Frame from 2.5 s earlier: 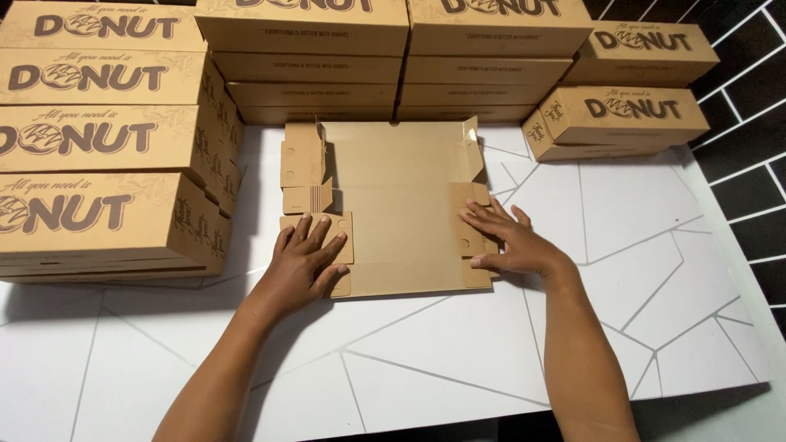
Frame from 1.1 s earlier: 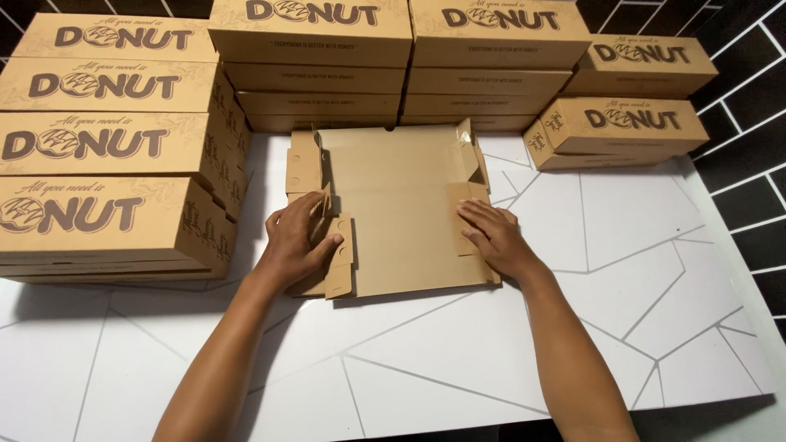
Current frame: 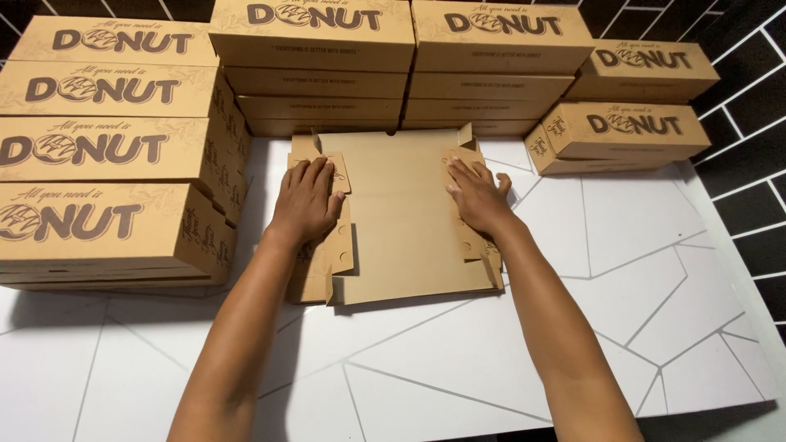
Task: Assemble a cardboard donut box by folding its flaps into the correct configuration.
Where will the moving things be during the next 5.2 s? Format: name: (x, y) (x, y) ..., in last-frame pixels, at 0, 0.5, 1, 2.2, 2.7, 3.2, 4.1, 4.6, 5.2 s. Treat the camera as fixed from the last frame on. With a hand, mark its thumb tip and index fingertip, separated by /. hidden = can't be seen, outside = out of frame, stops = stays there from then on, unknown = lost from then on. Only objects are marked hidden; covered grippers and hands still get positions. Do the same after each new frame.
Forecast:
left hand: (340, 192)/(330, 168) (333, 175)/(329, 169) (336, 180)/(337, 159) (342, 181)/(338, 159) (353, 187)/(353, 159) (321, 311)/(334, 272) (372, 297)/(378, 268) (343, 292)/(349, 269) (338, 287)/(343, 270)
right hand: (451, 186)/(450, 169) (451, 174)/(451, 169) (439, 192)/(449, 167) (449, 175)/(452, 158) (445, 186)/(443, 170) (482, 255)/(481, 247) (427, 289)/(422, 268) (440, 288)/(438, 273) (451, 283)/(445, 271)

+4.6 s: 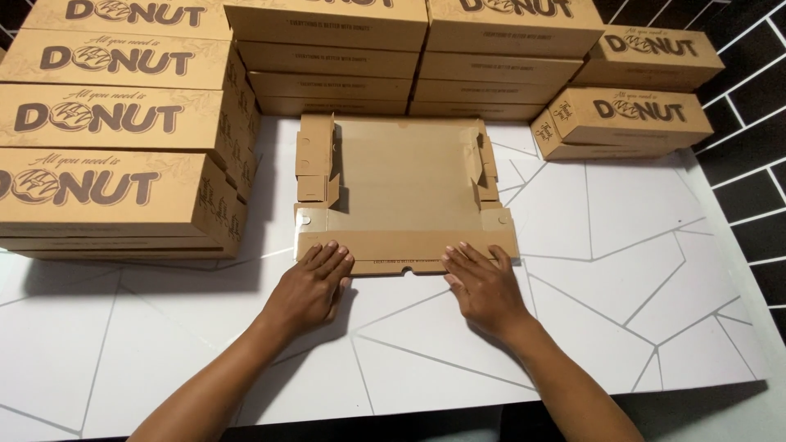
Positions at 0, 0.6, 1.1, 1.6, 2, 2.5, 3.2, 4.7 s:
left hand: (348, 281)/(353, 258) (343, 276)/(347, 259) (352, 264)/(358, 254) (386, 258)/(390, 249) (319, 257)/(322, 226) (307, 263)/(310, 227) (309, 256)/(319, 246) (344, 266)/(350, 256)
right hand: (445, 278)/(442, 263) (456, 273)/(449, 261) (448, 269)/(438, 257) (416, 265)/(403, 251) (475, 254)/(475, 231) (485, 270)/(493, 229) (507, 253)/(493, 237) (488, 246)/(496, 227)

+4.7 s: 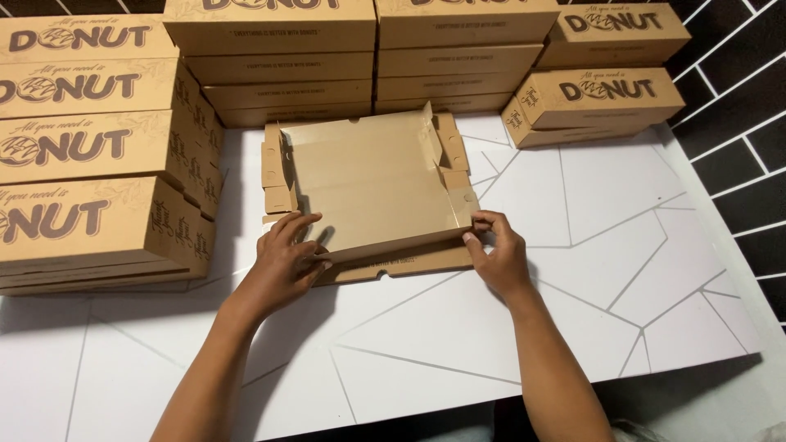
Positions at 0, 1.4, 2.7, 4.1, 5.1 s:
left hand: (322, 268)/(329, 257) (450, 226)/(455, 221) (456, 222)/(454, 221) (453, 223)/(452, 217) (354, 265)/(354, 255)
right hand: (467, 236)/(474, 216) (463, 241)/(461, 234) (478, 222)/(483, 212) (464, 244)/(461, 216) (451, 240)/(458, 232)

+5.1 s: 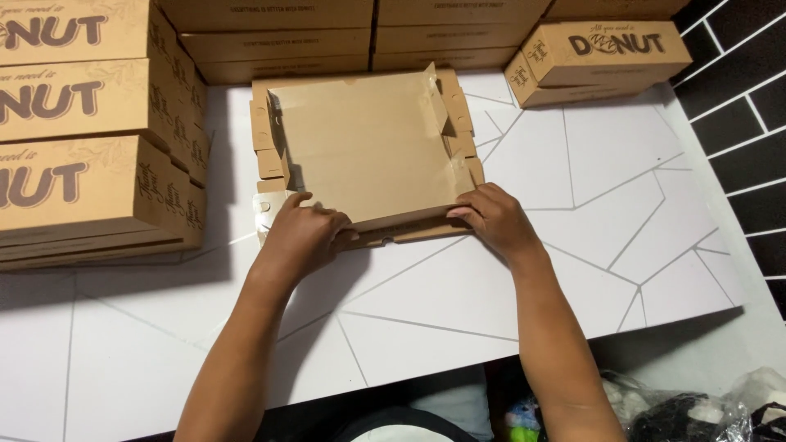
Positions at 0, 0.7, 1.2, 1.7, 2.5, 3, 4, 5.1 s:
left hand: (345, 241)/(344, 230) (319, 244)/(320, 232) (312, 240)/(312, 230) (308, 241)/(310, 229) (298, 235)/(307, 227) (278, 247)/(304, 226) (301, 222)/(264, 178) (282, 210)/(279, 190)
right hand: (448, 212)/(455, 203) (449, 216)/(457, 204) (459, 201)/(460, 206) (453, 208)/(458, 203) (464, 202)/(461, 191) (467, 210)/(470, 180) (316, 228)/(319, 221) (319, 226)/(311, 210)

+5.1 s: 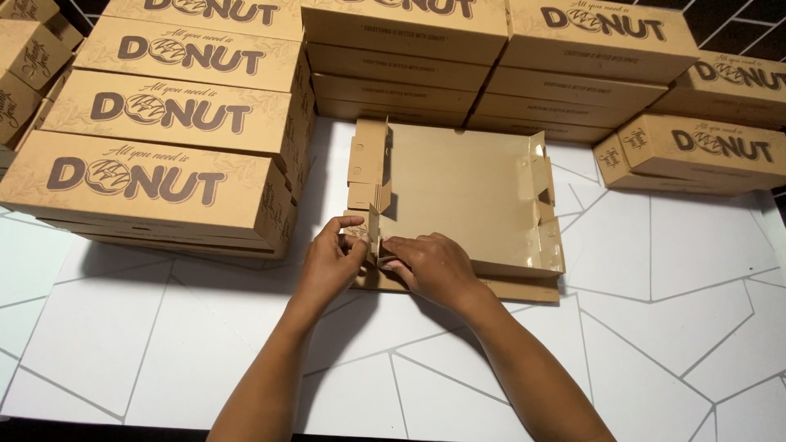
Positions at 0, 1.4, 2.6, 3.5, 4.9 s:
left hand: (361, 244)/(360, 223) (372, 236)/(373, 225) (389, 269)/(383, 245) (395, 265)/(377, 259) (393, 264)/(380, 260)
right hand: (390, 266)/(385, 249) (389, 262)/(385, 242) (394, 263)/(392, 242) (523, 273)/(525, 269) (525, 271)/(525, 255)

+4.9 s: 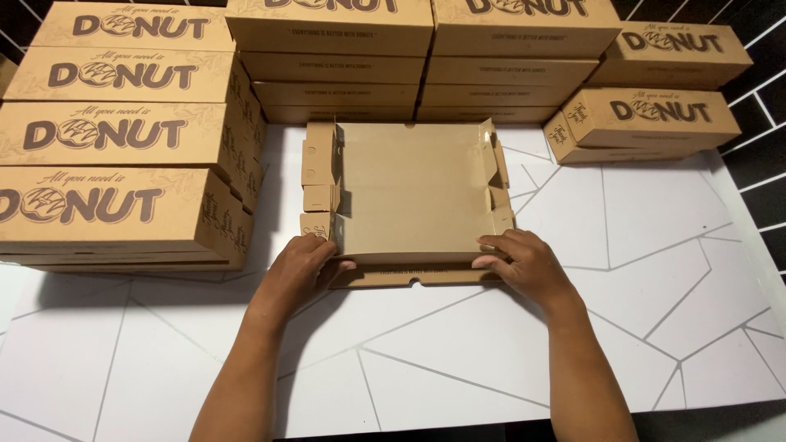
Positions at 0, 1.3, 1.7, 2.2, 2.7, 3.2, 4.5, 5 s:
brown cardboard donut box blank: (414, 196) (402, 197) (405, 200) (406, 199) (414, 190) (428, 216) stops
left hand: (348, 265)/(334, 263) (324, 227)/(320, 215) (326, 224)/(321, 216) (326, 225)/(322, 220) (323, 220)/(325, 221) (319, 213)/(328, 213) (329, 229)/(323, 204) (325, 223)/(330, 212)
right hand: (475, 257)/(476, 242) (455, 211)/(448, 199) (351, 181)/(349, 178) (325, 184)/(326, 185) (337, 200)/(341, 193) (336, 226)/(354, 226) (366, 222)/(374, 218) (310, 184)/(330, 180)

